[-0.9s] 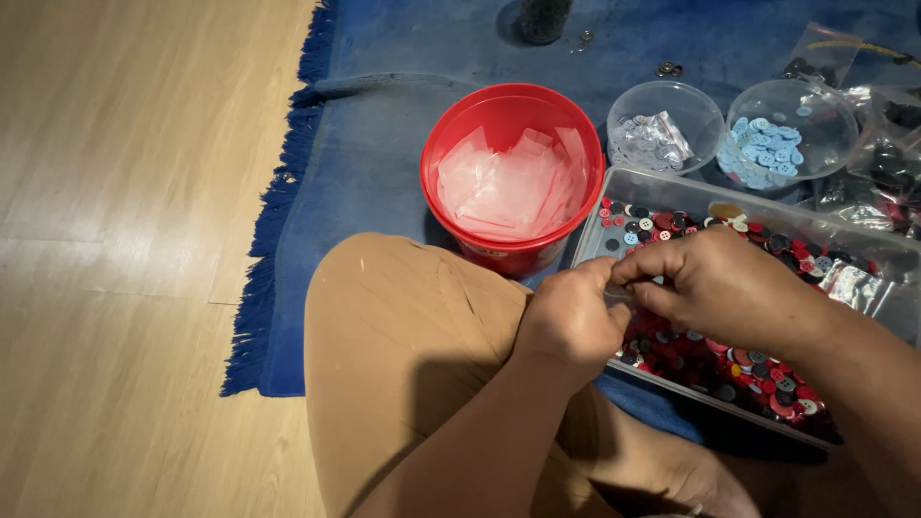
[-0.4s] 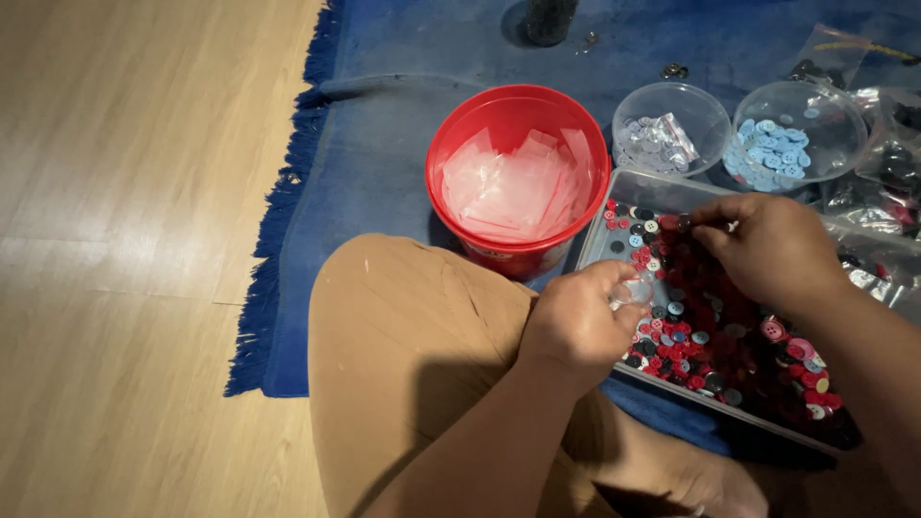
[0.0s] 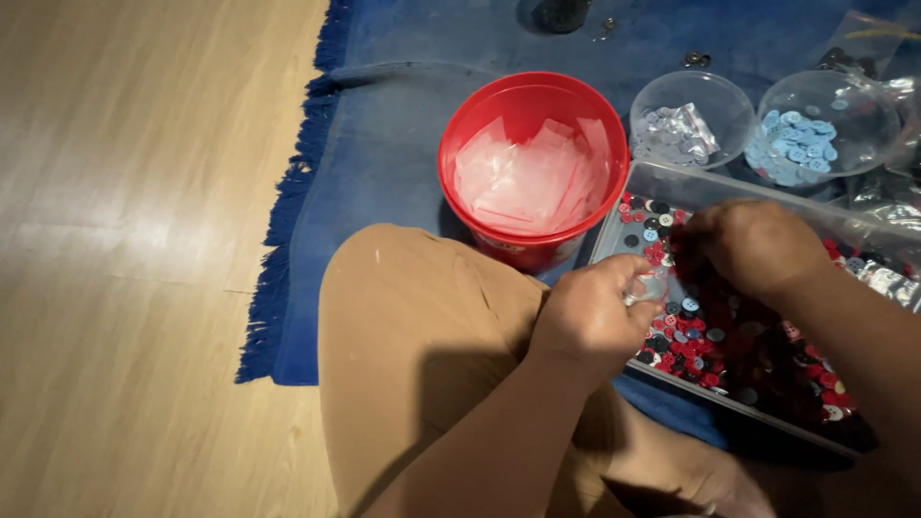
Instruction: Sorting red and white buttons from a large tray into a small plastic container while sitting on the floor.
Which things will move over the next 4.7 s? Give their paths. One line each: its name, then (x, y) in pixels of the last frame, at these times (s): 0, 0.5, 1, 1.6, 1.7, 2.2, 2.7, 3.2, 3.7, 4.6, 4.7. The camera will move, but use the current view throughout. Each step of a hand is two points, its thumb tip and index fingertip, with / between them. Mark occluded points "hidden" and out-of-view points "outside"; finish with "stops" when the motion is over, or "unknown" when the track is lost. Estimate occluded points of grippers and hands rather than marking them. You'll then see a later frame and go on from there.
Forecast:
small black button: hidden hidden hidden (672, 259) (671, 259) (665, 261) (647, 290) hidden hidden hidden hidden
small black button: (632, 240) (632, 240) (632, 240) (632, 240) (632, 240) (632, 240) (632, 240) (632, 240) (635, 248) (642, 262) hidden
left hand: (650, 309)/(646, 271) (646, 310)/(641, 272) (651, 308)/(643, 272) (648, 312)/(647, 269) (649, 310)/(645, 269) (648, 313)/(643, 265) (642, 306)/(639, 266) (648, 305)/(638, 272) (643, 307)/(640, 271) (649, 305)/(639, 292) (638, 309)/(643, 281)
right hand: (711, 242)/(687, 233) (687, 240)/(687, 230) (685, 258)/(685, 255) (695, 267)/(693, 271) (703, 270)/(697, 275) (687, 264)/(672, 267) (698, 231)/(690, 225) (659, 253)/(656, 244) (641, 254)/(623, 247) (662, 263)/(655, 262) (657, 282)/(647, 279)

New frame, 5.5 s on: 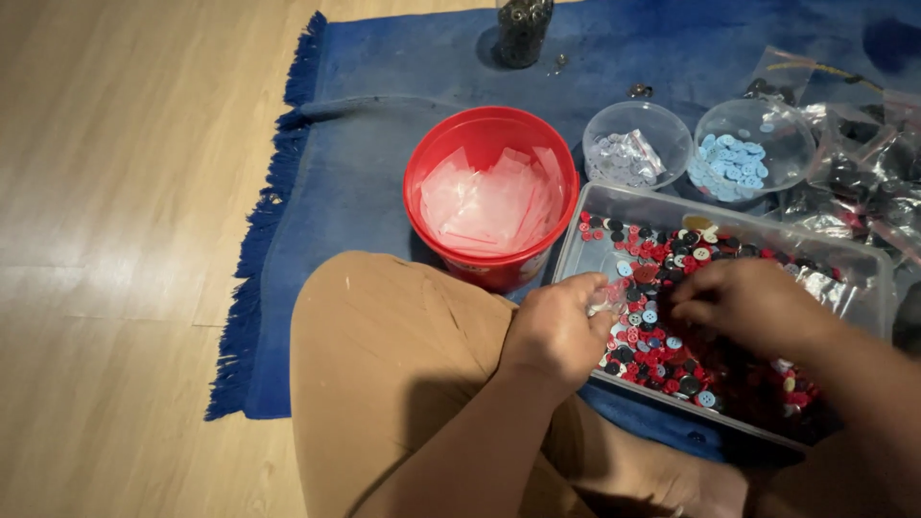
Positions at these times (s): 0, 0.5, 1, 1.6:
right hand: (685, 318)/(679, 313) (689, 311)/(682, 318) (660, 340)/(655, 334) (654, 339)/(651, 328)

